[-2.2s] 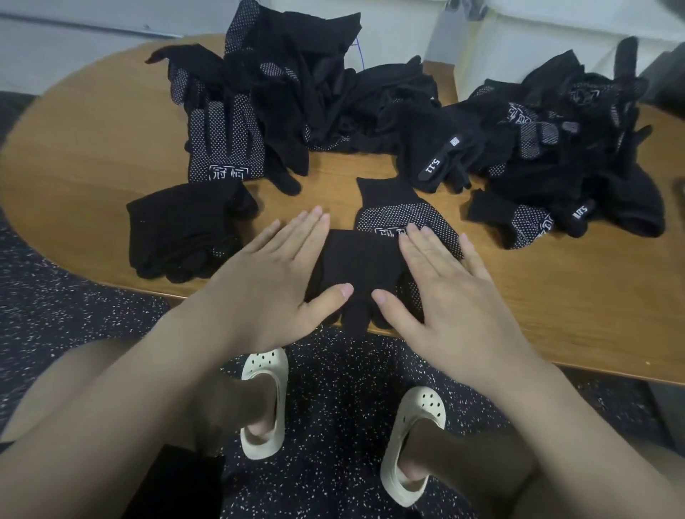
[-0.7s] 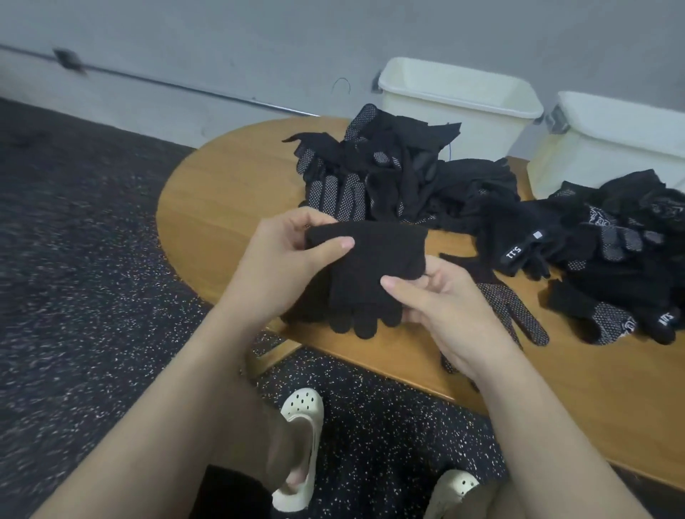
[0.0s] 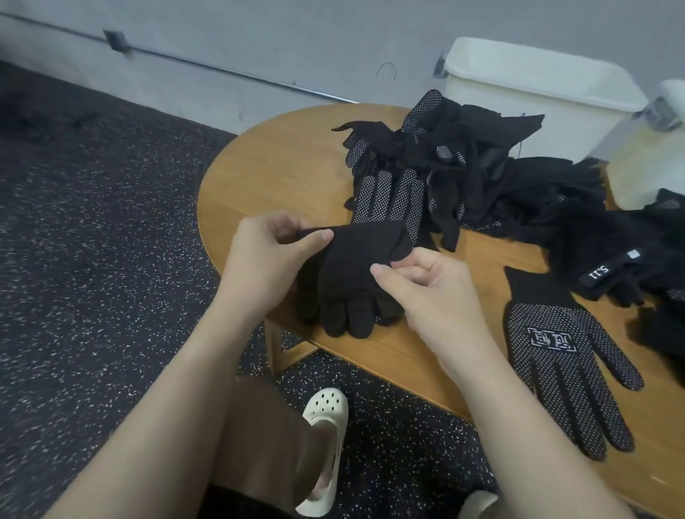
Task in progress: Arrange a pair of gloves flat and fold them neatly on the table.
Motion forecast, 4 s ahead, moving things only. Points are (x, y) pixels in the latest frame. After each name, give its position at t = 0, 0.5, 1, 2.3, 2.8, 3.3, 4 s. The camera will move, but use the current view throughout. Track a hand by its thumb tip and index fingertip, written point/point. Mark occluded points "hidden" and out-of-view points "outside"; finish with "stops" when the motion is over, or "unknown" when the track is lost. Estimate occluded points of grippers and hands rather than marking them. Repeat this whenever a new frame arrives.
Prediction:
folded pair of black gloves: (355, 274) (353, 278) (358, 288) (357, 282) stops
black glove with dotted palm: (560, 353) (560, 353) (560, 353) (560, 353) (544, 359) (539, 365) (543, 303)
black glove with dotted palm: (387, 201) (387, 201) (387, 201) (392, 210) (396, 160) (530, 275) (551, 274)
left hand: (326, 231)/(319, 242) (325, 231)/(321, 233) (355, 264)/(357, 223) (374, 213)/(353, 210) (392, 129)/(380, 132) (527, 270)/(517, 268) (548, 270)/(537, 266)
right hand: (377, 267)/(380, 271) (389, 260)/(393, 278) (373, 268)/(366, 232) (494, 290)/(490, 257) (539, 306)/(531, 280) (553, 357)/(558, 307) (582, 289)/(543, 309)

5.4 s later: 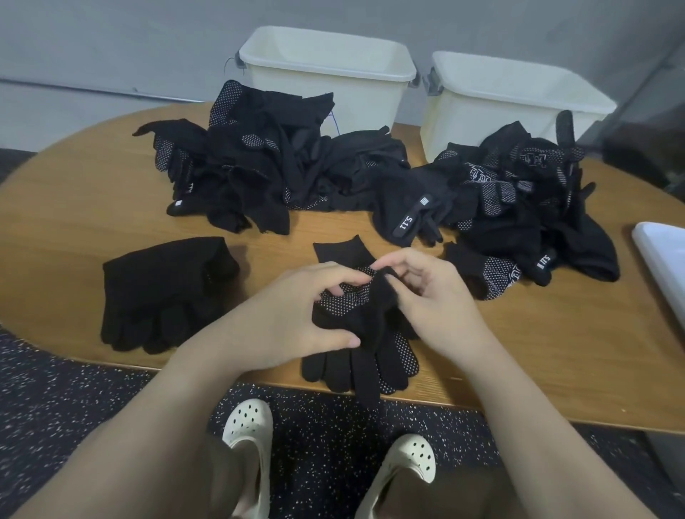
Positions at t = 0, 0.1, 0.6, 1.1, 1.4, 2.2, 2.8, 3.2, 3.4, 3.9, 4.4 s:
black glove with dotted palm: (362, 326) (363, 326) (350, 304) (363, 308) (358, 308) (353, 302) (364, 308) (364, 310) (364, 309) (351, 301) (356, 301)
left hand: (361, 337)/(376, 275) (364, 341)/(377, 272) (334, 248)/(341, 266) (330, 255)/(320, 271) (325, 248)/(319, 261) (323, 238)/(317, 252) (346, 257)/(360, 226) (358, 271)/(358, 230) (360, 272)/(359, 230) (332, 249)/(331, 226) (333, 256)/(333, 224)
right hand: (383, 278)/(371, 271) (384, 274)/(369, 270) (380, 260)/(375, 273) (387, 271)/(387, 285) (381, 261)/(394, 291) (388, 271)/(395, 293) (393, 274)/(398, 282) (398, 277)/(398, 279) (403, 281)/(401, 284) (390, 316)/(410, 328) (395, 321)/(420, 334)

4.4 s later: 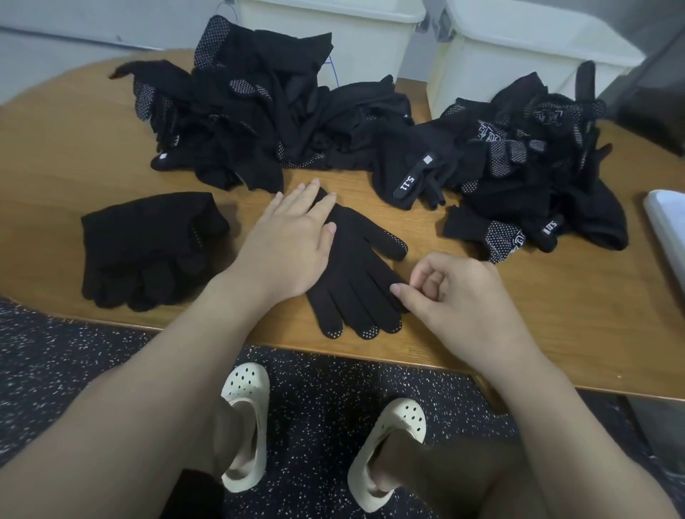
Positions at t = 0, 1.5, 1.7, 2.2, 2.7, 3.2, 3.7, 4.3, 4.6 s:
black glove with dotted palm: (351, 263) (352, 263) (352, 263) (352, 263) (352, 262) (349, 265) (375, 265) (336, 272) (338, 274)
left hand: (328, 217)/(329, 182) (328, 218)/(329, 185) (328, 218)/(329, 185) (329, 217)/(330, 184) (328, 220)/(329, 185) (322, 222)/(319, 195) (287, 242)/(293, 214) (290, 240)/(291, 207) (307, 241)/(275, 224)
right hand: (391, 284)/(417, 298) (400, 293)/(425, 314) (395, 288)/(425, 311) (387, 302)/(411, 323) (352, 314)/(382, 329) (378, 317)/(402, 333) (301, 254)/(308, 211) (358, 278)/(380, 229) (358, 281)/(381, 225)

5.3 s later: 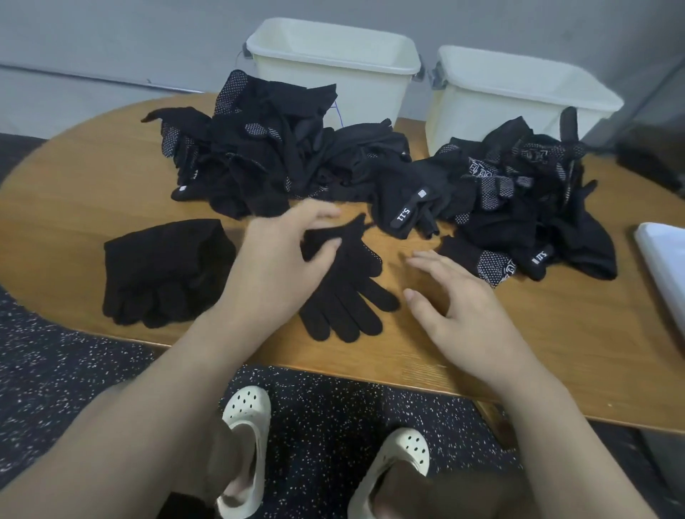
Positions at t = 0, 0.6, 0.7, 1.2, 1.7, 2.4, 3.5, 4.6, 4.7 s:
black glove with dotted palm: (342, 276) (361, 295) (357, 294) (338, 287) (341, 295) (275, 274) (156, 254) (148, 264) (155, 268)
left hand: (336, 242)/(337, 214) (351, 285)/(350, 271) (348, 284)/(339, 244) (342, 308)/(314, 244) (334, 285)/(312, 262) (258, 243)/(247, 233) (109, 238)/(95, 239) (131, 262)/(133, 221) (113, 248)/(131, 214)
right hand: (407, 292)/(404, 260) (383, 287)/(371, 260) (376, 279)/(366, 249) (352, 295)/(349, 246) (347, 284)/(335, 242) (292, 271)/(276, 257) (175, 234)/(200, 236) (150, 255)/(159, 218) (179, 254)/(182, 218)

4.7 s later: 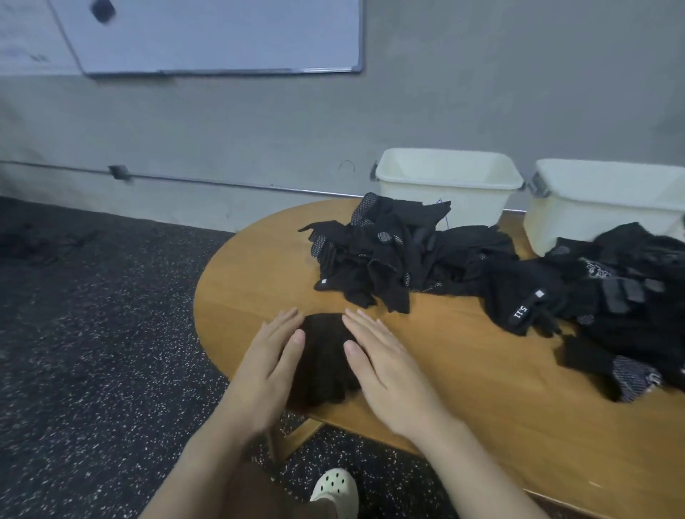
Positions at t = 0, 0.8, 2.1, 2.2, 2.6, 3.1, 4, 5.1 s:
black glove with dotted palm: (390, 282) (410, 274) (509, 387) (495, 381) (479, 373) (490, 390) (498, 393) (498, 393)
black glove with dotted palm: (614, 369) (614, 369) (614, 369) (614, 369) (614, 369) (614, 369) (614, 369) (586, 320)
left hand: (302, 331)/(305, 304) (409, 276)/(396, 264) (488, 345)/(486, 356) (474, 337)/(473, 348) (452, 325)/(445, 322) (489, 355)/(495, 325) (524, 383)/(503, 320) (528, 321)/(531, 294)
right hand: (347, 340)/(340, 309) (427, 321)/(440, 283) (538, 336)/(554, 373) (521, 331)/(526, 358) (491, 335)/(500, 338) (505, 360)/(499, 341) (555, 377)/(549, 356) (616, 320)/(604, 312)

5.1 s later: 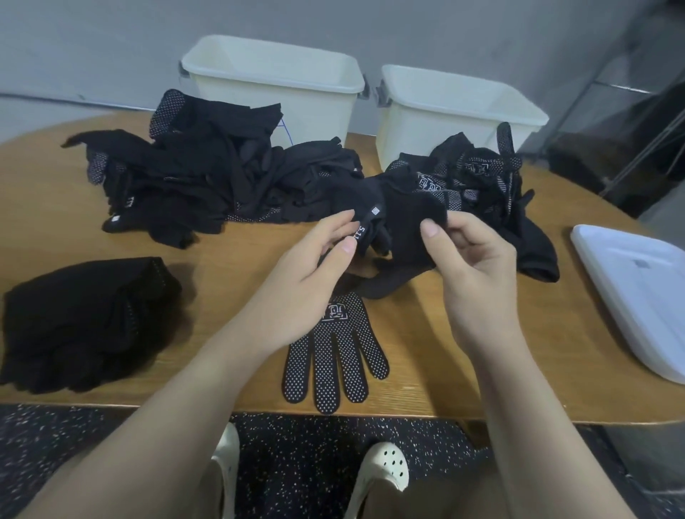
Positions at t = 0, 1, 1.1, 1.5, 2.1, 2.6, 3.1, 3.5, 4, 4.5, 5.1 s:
black glove with dotted palm: (409, 233) (307, 283) (298, 275) (264, 279) (292, 277) (275, 320) (292, 325) (294, 316) (297, 321) stops
left hand: (349, 241)/(356, 211) (292, 253)/(306, 255) (284, 242)/(289, 260) (266, 228)/(282, 237) (275, 238)/(288, 224) (247, 259)/(242, 278) (270, 266)/(260, 287) (268, 259)/(258, 271) (302, 299)/(296, 250) (305, 366)/(284, 257) (299, 333)/(273, 254)
right hand: (426, 228)/(417, 221) (336, 227)/(325, 228) (333, 224)/(332, 227) (294, 235)/(286, 229) (314, 209)/(319, 238) (299, 243)/(321, 283) (311, 258)/(320, 284) (307, 260)/(316, 268) (312, 275)/(307, 256) (295, 343)/(301, 269) (292, 342)/(302, 269)

